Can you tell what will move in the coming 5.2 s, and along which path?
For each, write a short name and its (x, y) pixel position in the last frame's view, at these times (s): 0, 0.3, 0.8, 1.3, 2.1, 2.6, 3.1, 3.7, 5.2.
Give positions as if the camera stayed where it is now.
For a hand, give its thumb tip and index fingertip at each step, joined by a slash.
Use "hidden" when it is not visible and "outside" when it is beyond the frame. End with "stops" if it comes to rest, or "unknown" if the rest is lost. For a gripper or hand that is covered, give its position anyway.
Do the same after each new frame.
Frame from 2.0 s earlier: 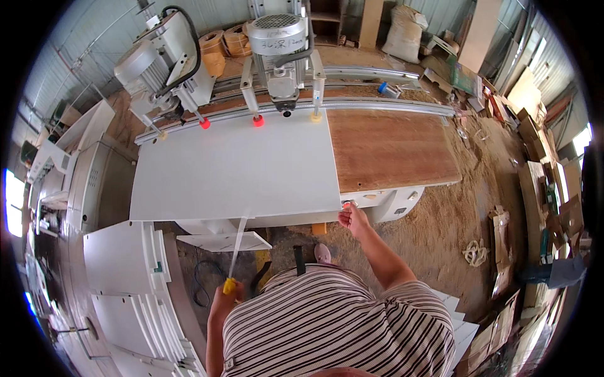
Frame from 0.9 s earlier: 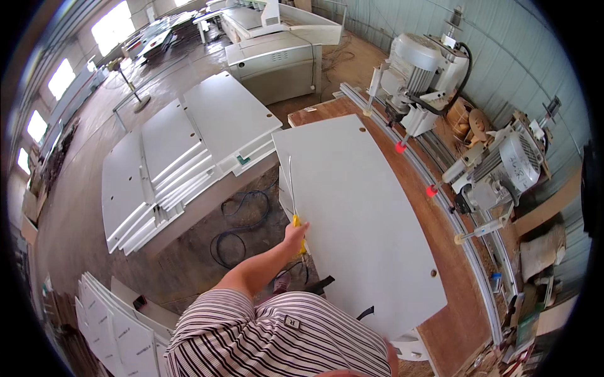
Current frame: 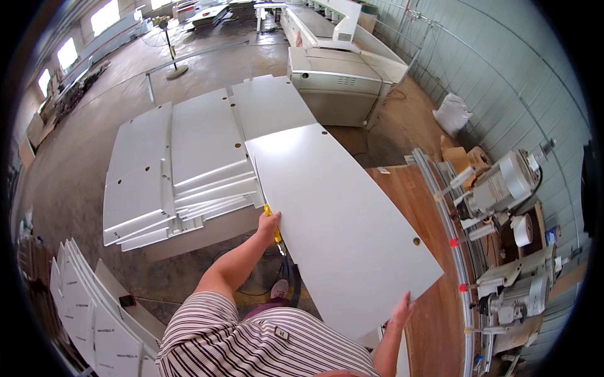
yellow air blow gun with long nozzle: (268, 212) (262, 225) (256, 184) (258, 252) (341, 363) outside outside outside outside
long white cabinet door panel: (330, 217) (295, 165) (283, 124) (287, 132) stops
long white cabinet door panel: (116, 349) (116, 349) (116, 349) (116, 349) (116, 349) (116, 349) (126, 359) outside outside
left hand: (280, 214)/(279, 213) (273, 229)/(271, 223) (263, 188)/(258, 188) (267, 252)/(267, 252) (332, 370)/(332, 368) outside outside outside outside
right hand: (407, 292)/(406, 292) (350, 234)/(348, 233) (316, 174)/(314, 175) (331, 287)/(331, 291) outside (201, 364)/(202, 358) (142, 331)/(145, 328) (178, 369)/(183, 368) outside/(193, 371)

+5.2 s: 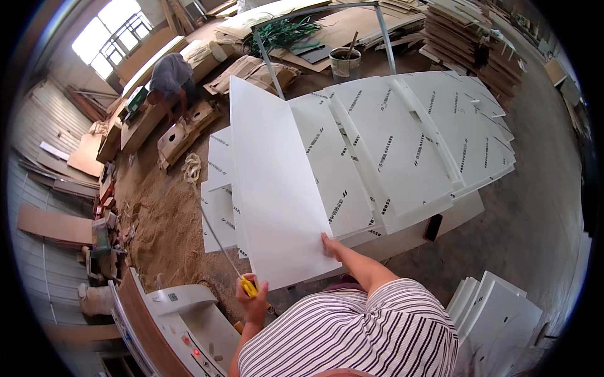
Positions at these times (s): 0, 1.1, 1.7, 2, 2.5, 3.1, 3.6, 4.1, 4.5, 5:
yellow air blow gun with long nozzle: (247, 286) outside outside outside (246, 376) (217, 366) (206, 361) outside outside outside
long white cabinet door panel: (274, 184) (162, 329) outside (145, 360) (161, 360) (147, 352) (145, 348) (147, 349) stops
left hand: (265, 284)/(252, 279) outside outside outside (237, 374)/(240, 375) (209, 361)/(211, 364) (198, 359)/(202, 361) outside outside outside
right hand: (322, 234)/(327, 241) (222, 234)/(215, 245) (110, 325)/(110, 317) (150, 357)/(149, 347) (169, 345)/(160, 345) (170, 311)/(164, 325) (157, 311)/(157, 325) (176, 336)/(172, 343) stops

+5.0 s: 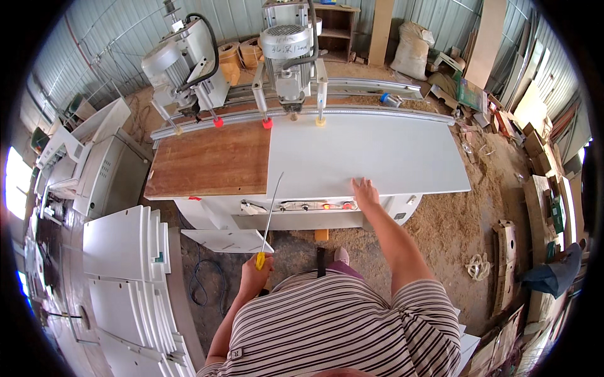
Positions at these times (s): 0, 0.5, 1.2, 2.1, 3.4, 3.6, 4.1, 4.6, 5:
yellow air blow gun with long nozzle: (260, 259) (246, 262) (261, 251) (265, 275) (237, 300) (235, 300) (238, 286) (253, 286) (239, 269)
long white cabinet door panel: (368, 156) (367, 154) (362, 161) (285, 157) (234, 162) (235, 162) (235, 162) (235, 162) (230, 166)
left hand: (271, 260)/(270, 260) (260, 261)/(262, 263) (272, 247)/(274, 249) (273, 278)/(273, 274) (247, 298)/(247, 293) (245, 298)/(246, 293) (249, 283)/(250, 281) (261, 285)/(261, 282) (249, 262)/(250, 261)
right hand: (356, 197)/(354, 179) (392, 192)/(398, 188) (431, 190)/(425, 194) (318, 199)/(316, 200) (246, 198)/(243, 205) (256, 216)/(257, 221) (323, 237)/(323, 241) (326, 212)/(323, 221) (325, 192)/(322, 201)

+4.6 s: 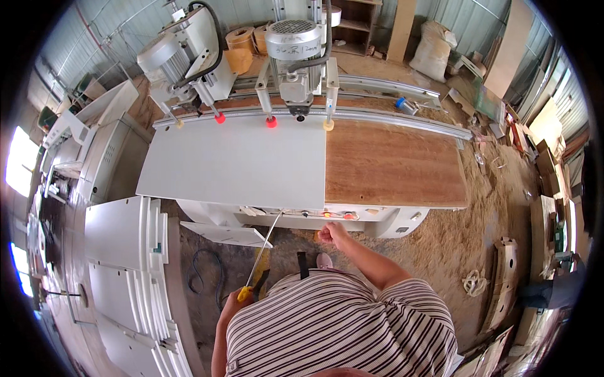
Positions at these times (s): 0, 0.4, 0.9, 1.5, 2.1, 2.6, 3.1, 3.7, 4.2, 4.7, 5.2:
yellow air blow gun with long nozzle: (243, 293) (230, 277) (196, 265) (191, 221) (165, 260) (151, 272) (138, 274) (183, 270) (243, 297) (266, 353) outside
long white cabinet door panel: (236, 161) (229, 166) (227, 163) (210, 182) (179, 208) (123, 226) (111, 233) stops
left hand: (251, 293)/(252, 290) (240, 270)/(242, 269) (200, 256)/(203, 258) (198, 215)/(196, 220) (168, 250)/(168, 254) (148, 263)/(148, 264) (140, 271)/(140, 273) (187, 273)/(188, 270) (250, 306)/(249, 304) (261, 358)/(265, 354) outside
right hand: (326, 220)/(322, 228) (327, 199)/(323, 208) (325, 195)/(324, 199) (321, 211)/(317, 216) (255, 185)/(270, 180) (149, 224)/(150, 227) (142, 236)/(146, 240) (252, 257)/(253, 259) (309, 300)/(308, 300) (277, 357)/(273, 355) outside

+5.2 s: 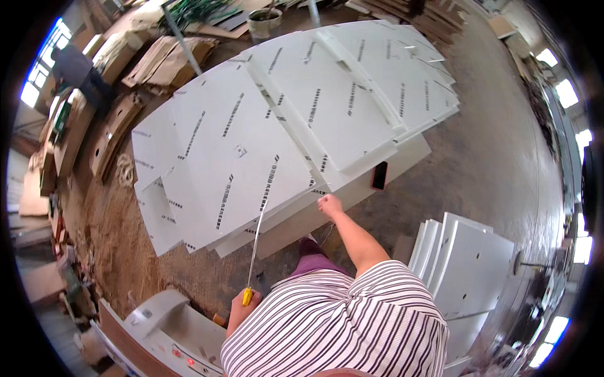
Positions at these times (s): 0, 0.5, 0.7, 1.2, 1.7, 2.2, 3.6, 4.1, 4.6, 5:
yellow air blow gun with long nozzle: (247, 296) (211, 247) (210, 244) (182, 275) (226, 257) (234, 240) outside outside outside (227, 375)
shorter white cabinet door panel: (236, 151) (234, 142) (227, 147) (210, 161) (291, 141) (299, 161) (95, 330) outside (183, 376) outside
left hand: (257, 295)/(255, 298) (218, 241)/(217, 242) (218, 242)/(217, 243) (196, 268)/(197, 265) (235, 252)/(237, 256) (242, 237)/(245, 243) outside outside outside outside/(224, 374)
right hand: (317, 201)/(320, 204) (310, 187)/(318, 184) (306, 201)/(312, 200) (291, 224)/(296, 219) (335, 149)/(332, 146) (367, 183)/(356, 188) (141, 215)/(148, 212) (141, 374)/(136, 358) (161, 369)/(154, 365) (179, 348)/(183, 362)

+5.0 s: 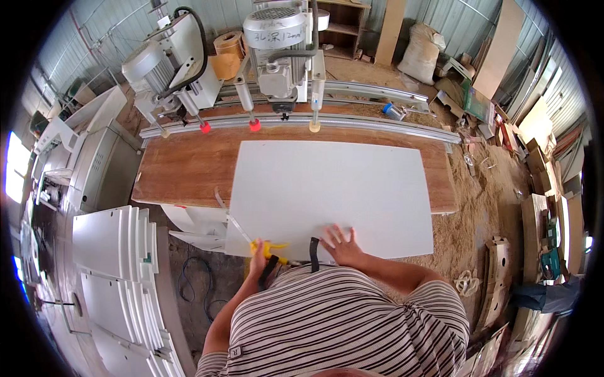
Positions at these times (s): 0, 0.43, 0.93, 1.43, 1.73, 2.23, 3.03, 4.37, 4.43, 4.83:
yellow air blow gun with long nozzle: (262, 248) (296, 228) (218, 256) (213, 296) (211, 299) (216, 307) (198, 272) (217, 292) stops
shorter white cabinet door panel: (330, 196) (348, 179) (343, 178) (339, 182) (337, 179) (336, 183) (346, 179) (235, 175) stops
left hand: (258, 240)/(268, 240) (296, 220)/(304, 226) (231, 258)/(231, 258) (222, 296)/(216, 299) (220, 300)/(216, 302) (224, 306)/(222, 311) (211, 266)/(215, 274) (223, 291)/(225, 292) (221, 292)/(223, 292) (217, 292)/(220, 292)
right hand: (334, 261)/(323, 235) (364, 228)/(350, 208) (357, 223)/(357, 200) (359, 224)/(357, 198) (313, 232)/(307, 208) (253, 225)/(252, 201) (421, 229)/(415, 228) (279, 216)/(273, 218) stops

